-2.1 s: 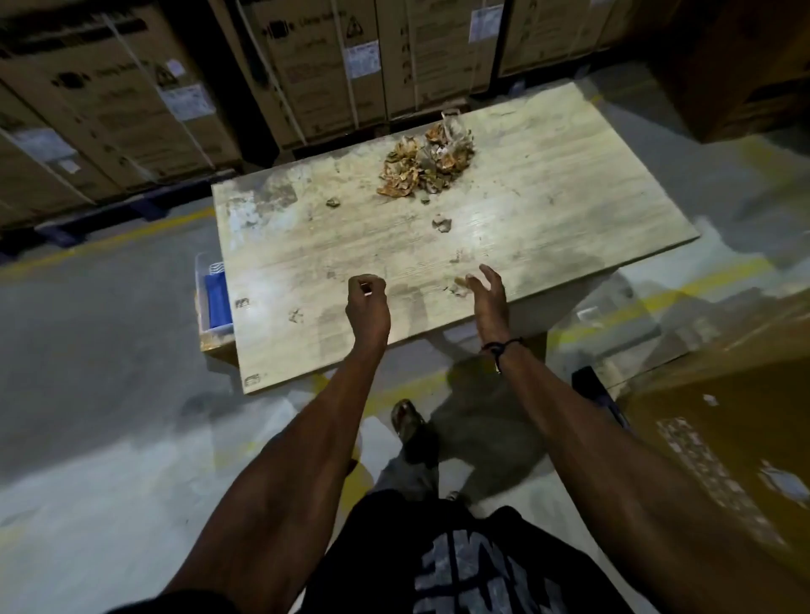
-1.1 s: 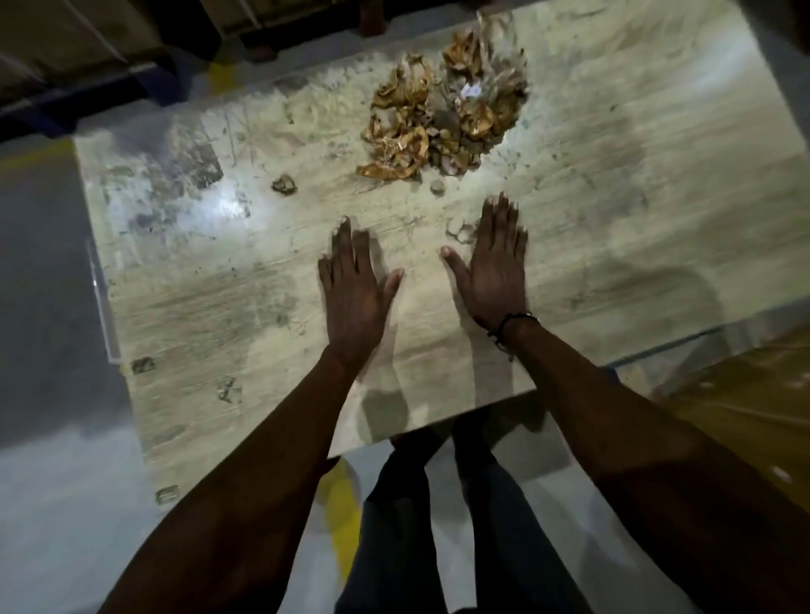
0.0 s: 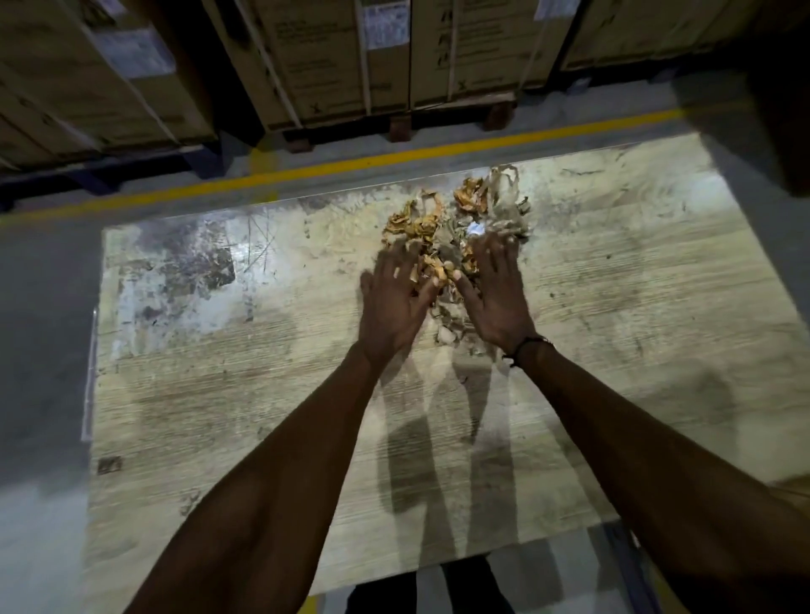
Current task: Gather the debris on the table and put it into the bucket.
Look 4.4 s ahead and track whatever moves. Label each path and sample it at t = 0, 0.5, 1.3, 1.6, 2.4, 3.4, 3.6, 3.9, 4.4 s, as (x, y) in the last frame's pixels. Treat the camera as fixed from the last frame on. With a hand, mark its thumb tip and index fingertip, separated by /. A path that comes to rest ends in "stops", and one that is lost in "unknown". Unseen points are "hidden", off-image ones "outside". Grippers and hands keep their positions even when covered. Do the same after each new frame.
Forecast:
large bunch of dry leaves and scraps: (445, 262) (449, 327) (443, 349) (443, 346) (440, 330) (381, 336) (352, 348) (326, 370) (247, 592)
left hand: (432, 278)/(416, 243) (446, 356)/(426, 315) (415, 334)/(405, 299) (414, 335)/(394, 306) (422, 305)/(435, 301) (332, 271)/(317, 317) (287, 316)/(252, 250) (226, 348)/(222, 294) unknown
right hand: (460, 272)/(477, 240) (469, 337)/(467, 312) (480, 324)/(483, 299) (463, 311)/(476, 286) (445, 300)/(442, 289) (343, 268)/(338, 258) (286, 309)/(335, 254) (264, 360)/(255, 311) outside

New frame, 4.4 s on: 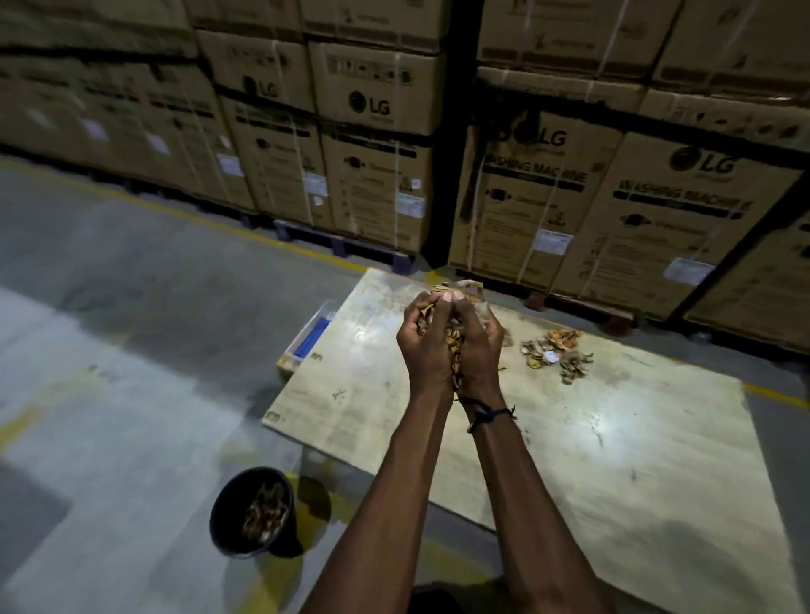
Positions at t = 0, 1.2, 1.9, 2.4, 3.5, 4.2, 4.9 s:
large bunch of dry leaves and scraps: (452, 327) (28, 563) (118, 476) (215, 506) (255, 505) stops
left hand: (449, 299)/(446, 300) outside (77, 455)/(76, 460) (190, 496)/(193, 496) (226, 490)/(237, 494) (130, 462)/(140, 464) (73, 440)/(92, 441)
right hand: (455, 301)/(445, 300) outside (81, 451)/(83, 451) (195, 490)/(204, 495) (264, 485)/(267, 495) (195, 466)/(209, 468) (126, 471)/(149, 456)

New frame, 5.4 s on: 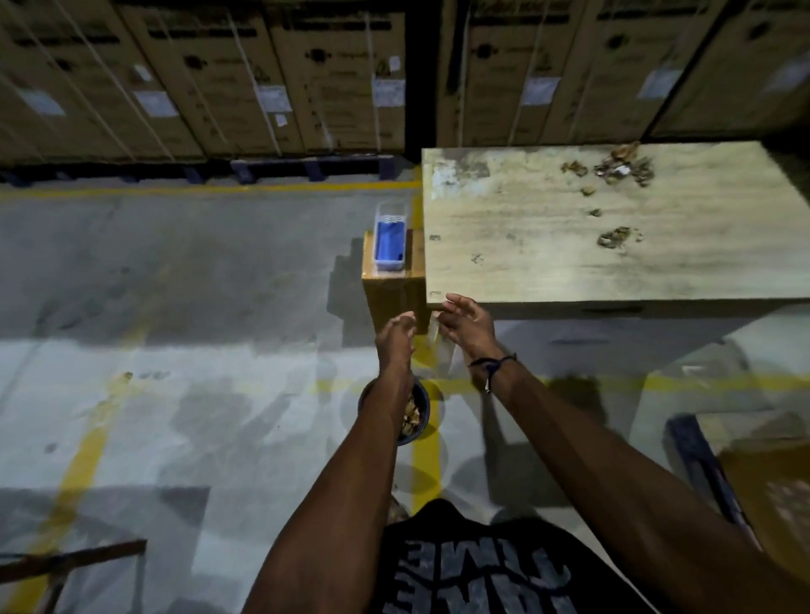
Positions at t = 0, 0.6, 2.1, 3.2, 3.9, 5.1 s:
bunch of dry leaves with white paper: (618, 167) (618, 167) (618, 167) (616, 166) (606, 173) (615, 231)
left hand: (411, 321)/(416, 315) (596, 277)/(599, 272) (607, 228)/(606, 221) (595, 161)/(570, 154) (609, 159)/(605, 153) (612, 225)/(607, 208)
right hand: (437, 318)/(444, 301) (631, 267)/(642, 252) (642, 226)/(641, 224) (633, 162)/(649, 156) (618, 158)/(613, 152) (628, 218)/(630, 201)

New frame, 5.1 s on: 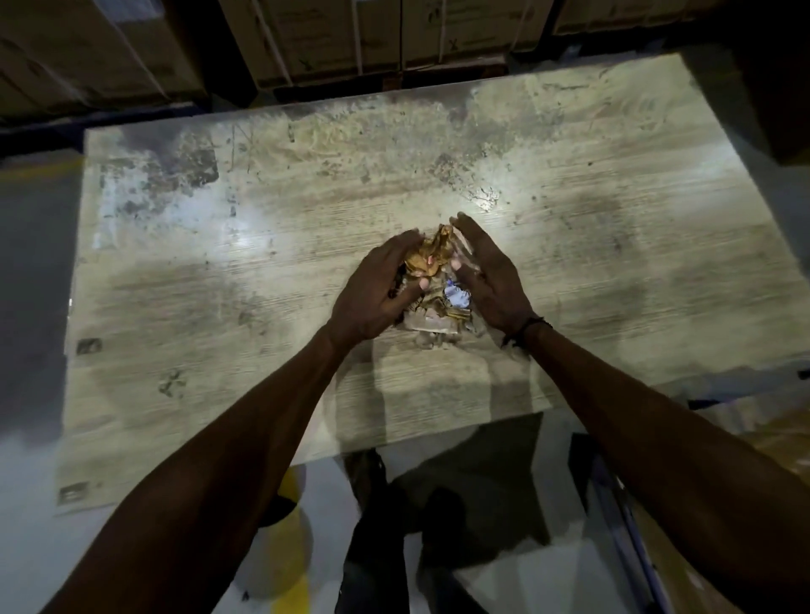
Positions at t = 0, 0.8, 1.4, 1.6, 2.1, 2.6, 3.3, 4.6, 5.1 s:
bunch of dry leaves with white paper: (438, 281) (438, 301) (442, 288) (436, 286) (435, 279) (431, 271) (440, 282) (246, 378) outside
left hand: (425, 277)/(418, 237) (448, 358)/(427, 256) (453, 312)/(440, 259) (440, 307)/(433, 258) (439, 274)/(425, 248) (426, 262)/(424, 242) (437, 257)/(433, 252) (229, 351)/(228, 332) (8, 602)/(3, 584)
right hand: (455, 257)/(458, 219) (452, 263)/(445, 245) (464, 258)/(447, 249) (450, 267)/(443, 253) (456, 262)/(449, 248) (445, 259)/(441, 242) (456, 258)/(437, 255) (234, 334)/(217, 318) (6, 583)/outside

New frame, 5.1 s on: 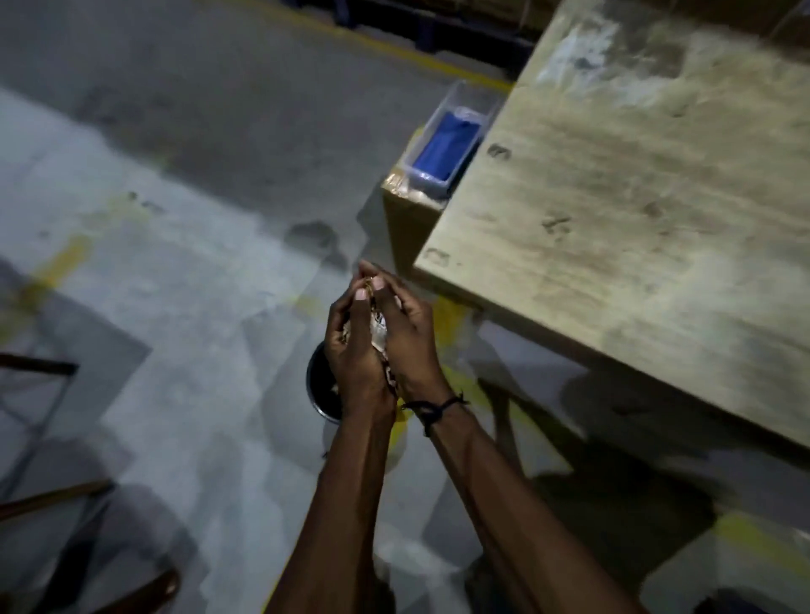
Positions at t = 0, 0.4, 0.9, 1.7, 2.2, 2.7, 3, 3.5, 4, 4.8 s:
bunch of dry leaves with white paper: (376, 327) (347, 374) (357, 368) (369, 373) stops
left hand: (361, 301)/(365, 286) (331, 363)/(335, 358) (337, 348)/(346, 345) (319, 300)/(325, 290) (640, 245)/(657, 230) outside outside outside outside outside
right hand: (374, 285)/(363, 270) (342, 360)/(334, 354) (363, 348)/(356, 342) (365, 328)/(355, 312) (697, 276)/(672, 245) outside outside outside outside outside

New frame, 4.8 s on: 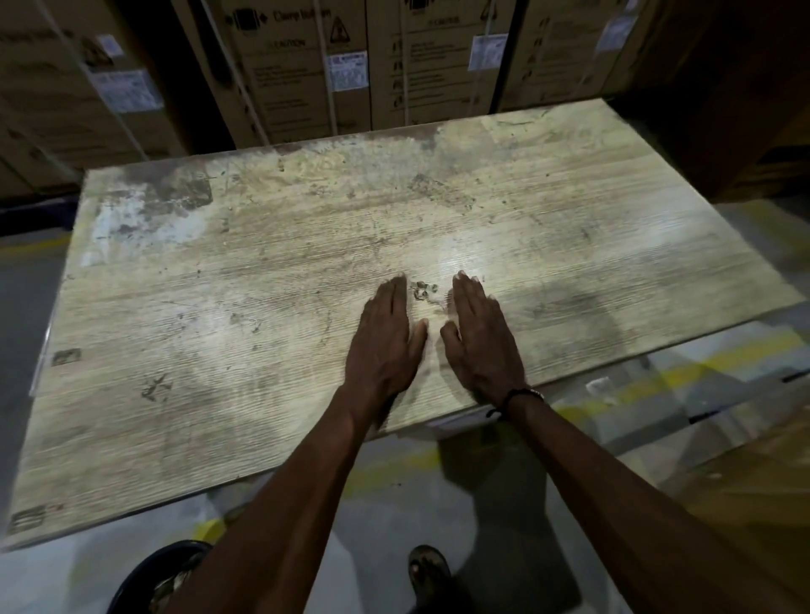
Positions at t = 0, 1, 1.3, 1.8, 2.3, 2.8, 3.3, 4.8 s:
small debris crumbs: (425, 292) (414, 304) (385, 296) (367, 288) (307, 341) (225, 434) outside (359, 525)
left hand: (425, 320)/(399, 278) (408, 309)/(418, 303) (384, 294)/(380, 288) (369, 289)/(365, 280) (299, 325)/(302, 315) (210, 403)/(205, 422) outside (353, 512)/(353, 527)
right hand: (452, 321)/(460, 278) (466, 297)/(462, 285) (447, 293)/(447, 273) (415, 273)/(411, 272) (307, 329)/(297, 327) (241, 422)/(213, 425) (303, 565)/(297, 560) (398, 489)/(398, 492)

